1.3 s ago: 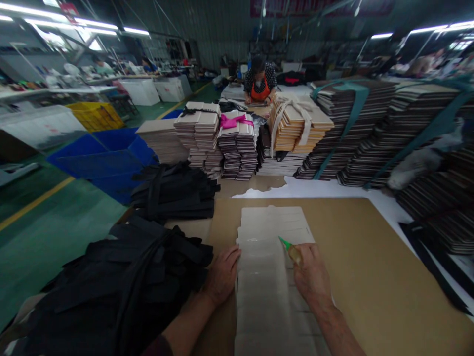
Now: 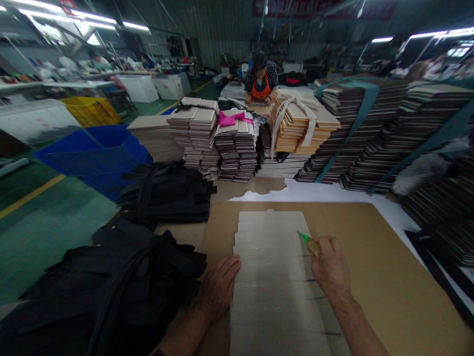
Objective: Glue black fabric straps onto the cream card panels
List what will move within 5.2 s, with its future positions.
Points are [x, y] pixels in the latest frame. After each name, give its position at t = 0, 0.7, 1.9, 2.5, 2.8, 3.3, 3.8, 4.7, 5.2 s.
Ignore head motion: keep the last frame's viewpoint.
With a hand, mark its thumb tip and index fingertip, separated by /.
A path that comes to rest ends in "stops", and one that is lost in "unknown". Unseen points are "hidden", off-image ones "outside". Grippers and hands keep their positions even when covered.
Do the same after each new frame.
glue bottle with green nozzle: [313, 246] [296, 246] [256, 252] [253, 254] [259, 241] [252, 239] [268, 236] [284, 235] [285, 235]
right hand: [317, 252]/[312, 245] [298, 252]/[294, 246] [261, 254]/[255, 252] [260, 257]/[253, 253] [261, 245]/[258, 239] [262, 244]/[255, 238] [274, 240]/[268, 236] [287, 239]/[283, 235] [293, 240]/[288, 236]

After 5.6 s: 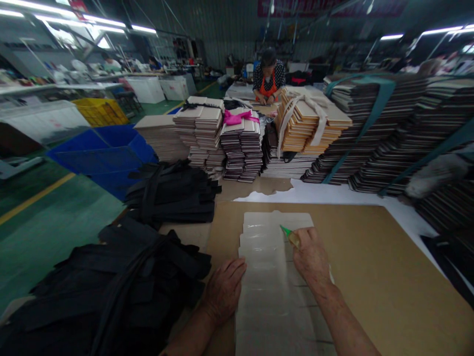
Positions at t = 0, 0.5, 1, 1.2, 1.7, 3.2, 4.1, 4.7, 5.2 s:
glue bottle with green nozzle: [293, 238] [301, 238] [315, 236] [299, 238] [318, 237] [317, 227] [314, 226] [299, 225] [287, 224]
right hand: [303, 242]/[297, 238] [309, 244]/[302, 238] [319, 244]/[312, 237] [309, 246]/[302, 238] [325, 244]/[320, 237] [318, 229]/[317, 225] [313, 227]/[311, 225] [303, 227]/[300, 225] [294, 228]/[288, 223]

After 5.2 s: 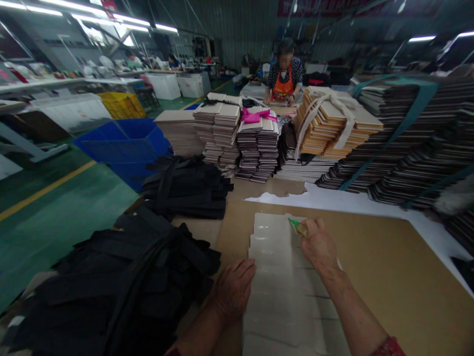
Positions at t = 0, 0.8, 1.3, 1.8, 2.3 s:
glue bottle with green nozzle: [301, 228] [292, 221] [277, 222] stops
right hand: [308, 233]/[302, 228] [294, 224]/[290, 220] [283, 224]/[279, 220] stops

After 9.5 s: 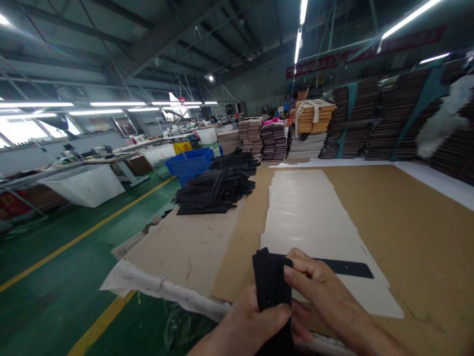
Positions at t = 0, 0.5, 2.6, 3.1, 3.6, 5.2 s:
bunch of black fabric straps: [274, 302] [280, 302] [222, 290] [222, 295] [222, 278] [227, 268]
black fabric strap: hidden hidden [402, 308] [409, 346] hidden [317, 247]
cream card panel with black strap: [326, 269] [326, 269] [312, 271] [312, 281] [317, 287] [317, 287]
left hand: [296, 304]/[305, 317] [297, 287]/[294, 276] [246, 291]/[270, 276] [244, 304]/[266, 293] [251, 275]/[257, 273] [259, 281]/[263, 269]
right hand: [280, 266]/[286, 295] [302, 247]/[293, 243] [382, 289]/[391, 298] [405, 340]/[391, 326] unknown

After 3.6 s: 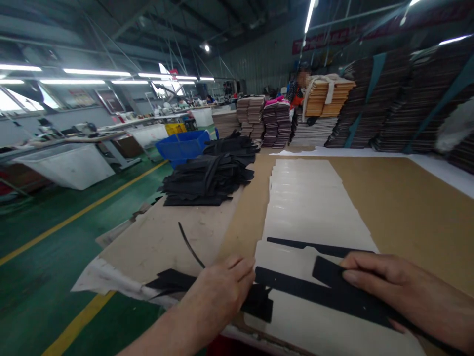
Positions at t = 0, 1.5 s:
bunch of black fabric straps: [211, 292] [218, 275]
left hand: [246, 289]/[254, 284] [256, 292]/[261, 276]

